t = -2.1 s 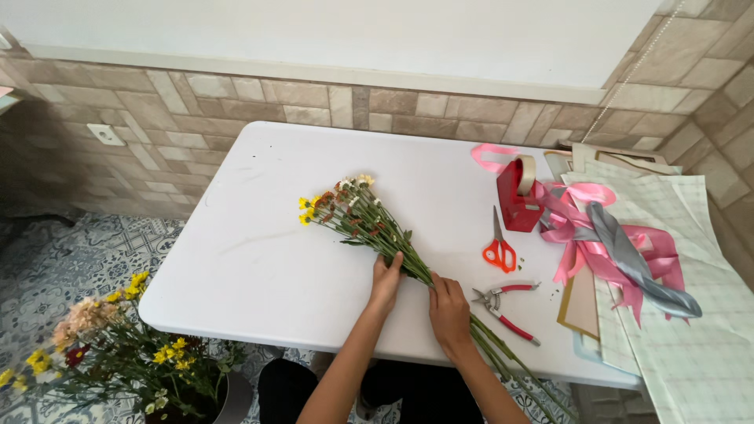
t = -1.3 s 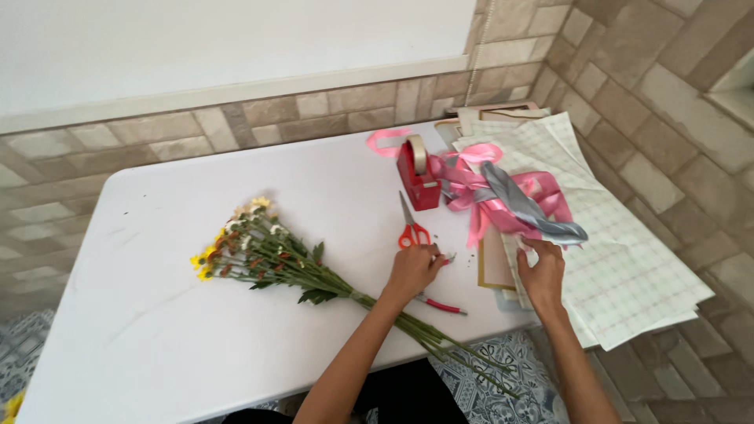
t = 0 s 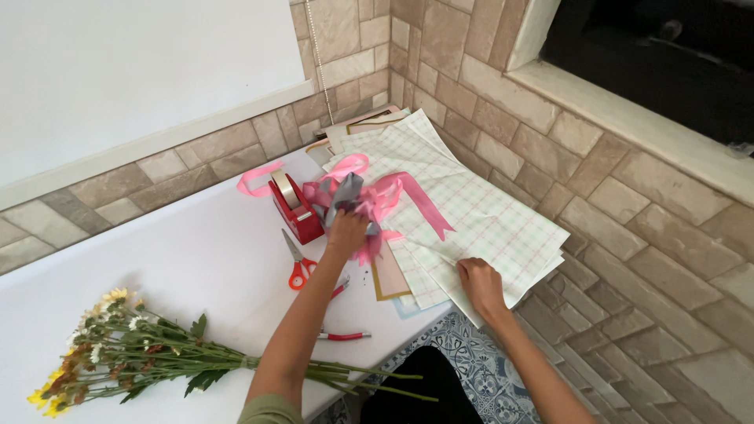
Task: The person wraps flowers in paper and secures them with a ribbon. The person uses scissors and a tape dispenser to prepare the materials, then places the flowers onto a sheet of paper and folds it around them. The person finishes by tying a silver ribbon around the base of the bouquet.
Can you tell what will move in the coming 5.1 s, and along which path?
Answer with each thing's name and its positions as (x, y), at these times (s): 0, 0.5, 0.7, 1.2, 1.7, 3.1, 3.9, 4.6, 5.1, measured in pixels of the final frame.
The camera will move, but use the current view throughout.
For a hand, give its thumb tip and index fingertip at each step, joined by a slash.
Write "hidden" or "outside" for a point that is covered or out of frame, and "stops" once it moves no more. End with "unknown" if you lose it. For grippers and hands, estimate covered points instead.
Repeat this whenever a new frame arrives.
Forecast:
plaid wrapping paper sheet: (471, 218) (475, 216) (472, 216) (452, 213) (442, 220) (381, 237) (268, 329) (321, 343) (318, 350)
silver satin ribbon: (346, 198) (340, 210) (340, 210) (343, 232) (328, 212) hidden hidden hidden hidden
pink satin ribbon: (379, 203) (383, 203) (380, 199) (358, 219) (349, 206) hidden outside stops
left hand: (363, 230)/(365, 221) (430, 217)/(443, 204) (408, 211)/(417, 198) (348, 223)/(344, 222) (399, 218)/(381, 226) (200, 223)/(200, 232) (65, 391)/(72, 399) (117, 389)/(114, 389) (277, 379)/(286, 345)
right hand: (457, 268)/(455, 266) (458, 268)/(456, 267) (458, 271)/(455, 268) (463, 256)/(464, 254) (489, 217)/(490, 212) (524, 202)/(532, 206) (434, 279)/(439, 276) unknown

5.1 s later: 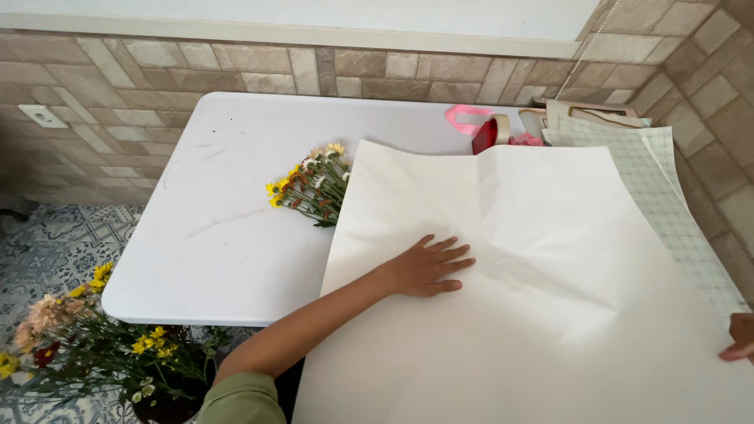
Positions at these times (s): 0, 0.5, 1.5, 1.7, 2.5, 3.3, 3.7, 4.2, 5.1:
plaid wrapping paper sheet: (507, 283) (510, 294) (474, 237) (466, 243) (472, 231) (472, 223) (470, 223) (470, 229) (467, 223)
left hand: (461, 283)/(469, 262) (481, 313)/(489, 291) (353, 336)/(357, 336) (348, 324)/(353, 326) (322, 263)/(311, 267) (306, 267)/(274, 284) (320, 282)/(317, 269) (314, 279)/(291, 293) (468, 308)/(453, 250)

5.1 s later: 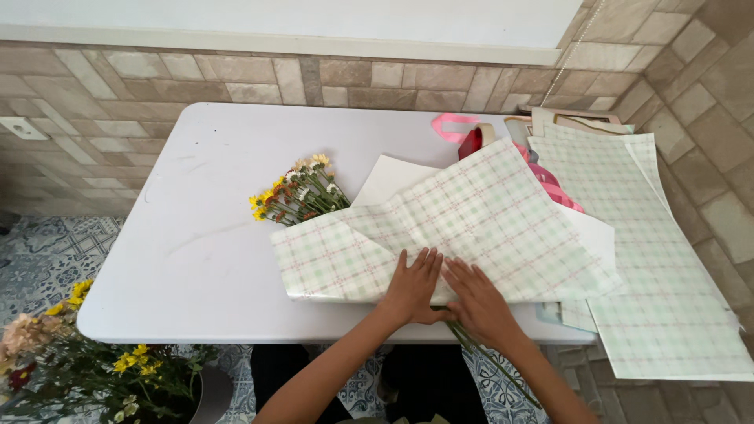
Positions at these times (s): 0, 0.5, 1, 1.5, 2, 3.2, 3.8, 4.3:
plaid wrapping paper sheet: (454, 230) (453, 228) (453, 230) (447, 233) (455, 233) (477, 234) (481, 230) (474, 232)
left hand: (456, 315)/(441, 257) (446, 324)/(434, 257) (442, 322)/(435, 258) (441, 323)/(434, 260) (458, 325)/(449, 268) (421, 293)/(422, 300) (435, 256)/(441, 256) (405, 296)/(402, 262)
right hand: (449, 295)/(446, 267) (450, 307)/(443, 277) (538, 306)/(562, 291) (520, 317)/(537, 326) (521, 303)/(527, 281) (502, 316)/(499, 293) (439, 281)/(446, 275) (452, 262)/(455, 257)

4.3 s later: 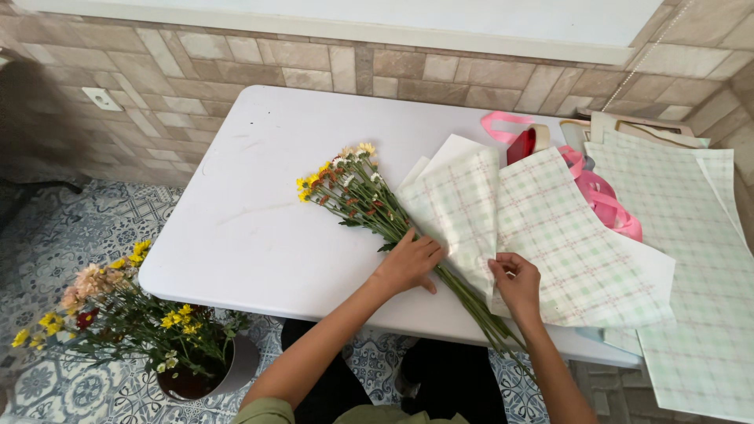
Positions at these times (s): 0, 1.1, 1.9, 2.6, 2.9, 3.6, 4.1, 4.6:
bunch of mixed flowers: (379, 214) (299, 202) (458, 192) (406, 190) (391, 196) (387, 186) stops
plaid wrapping paper sheet: (518, 233) (482, 235) (448, 241) (417, 239) (415, 232) (415, 227) (416, 226) (450, 217)
left hand: (438, 290)/(439, 255) (369, 274)/(398, 275) (404, 204)/(408, 187) (376, 205)/(368, 182) (372, 205)/(364, 185) (371, 203)/(362, 184) (371, 300)/(375, 276) (400, 259)/(410, 259)
right hand: (491, 261)/(493, 257) (413, 256)/(405, 249) (476, 278)/(475, 259) (431, 265)/(436, 248) (417, 263)/(425, 243) (410, 250)/(414, 225) (412, 248)/(411, 226) (419, 251)/(412, 241)

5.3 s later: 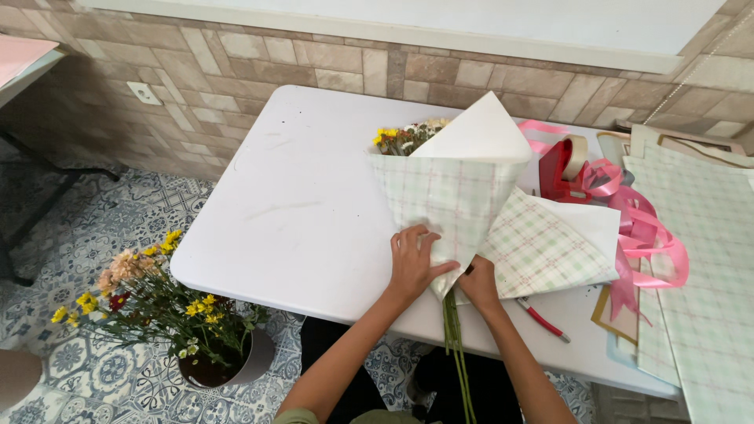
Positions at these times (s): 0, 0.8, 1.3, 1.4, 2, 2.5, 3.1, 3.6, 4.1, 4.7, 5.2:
plaid wrapping paper sheet: (471, 212) (474, 224) (475, 225) (475, 225) (477, 226) (474, 226) (478, 224) (475, 223) (478, 231) (478, 221) (454, 207)
left hand: (459, 264)/(439, 238) (448, 260)/(452, 242) (453, 265)/(455, 242) (454, 266)/(457, 244) (454, 259)/(450, 244) (453, 241)/(443, 205) (447, 241)/(439, 208) (450, 253)/(447, 213) (451, 255)/(446, 217) (452, 257)/(446, 218) (433, 250)/(437, 213)
right hand: (446, 263)/(452, 267) (462, 269)/(486, 245) (443, 281)/(477, 256) (444, 282)/(475, 255) (448, 284)/(471, 246) (444, 282)/(443, 245) (443, 283)/(438, 251) (486, 289)/(506, 273) (530, 281)/(582, 289) (501, 282)/(505, 273) (434, 278)/(430, 277)

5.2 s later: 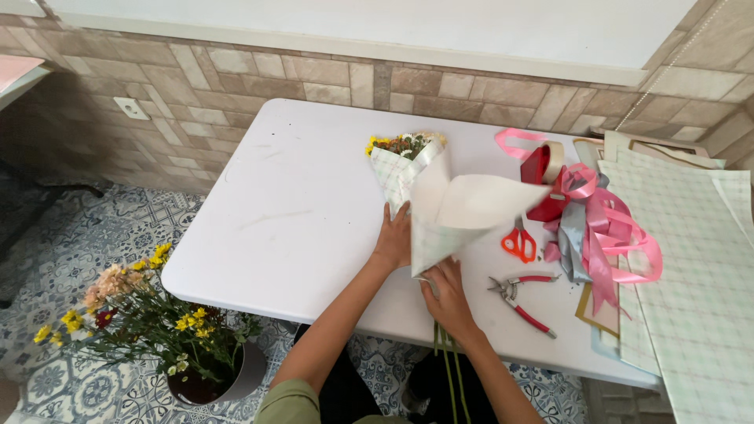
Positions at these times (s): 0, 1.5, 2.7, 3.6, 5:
bunch of mixed flowers: (404, 146) (404, 146) (420, 208) (420, 205) (422, 217)
plaid wrapping paper sheet: (442, 210) (407, 215) (412, 211) (420, 199) (422, 218)
left hand: (424, 251)/(426, 217) (417, 263)/(415, 254) (413, 267)/(410, 243) (419, 225)/(419, 227) (437, 258)/(423, 237)
right hand: (425, 277)/(422, 276) (418, 278)/(414, 272) (451, 283)/(454, 270) (455, 278)/(455, 266) (456, 235)/(449, 235)

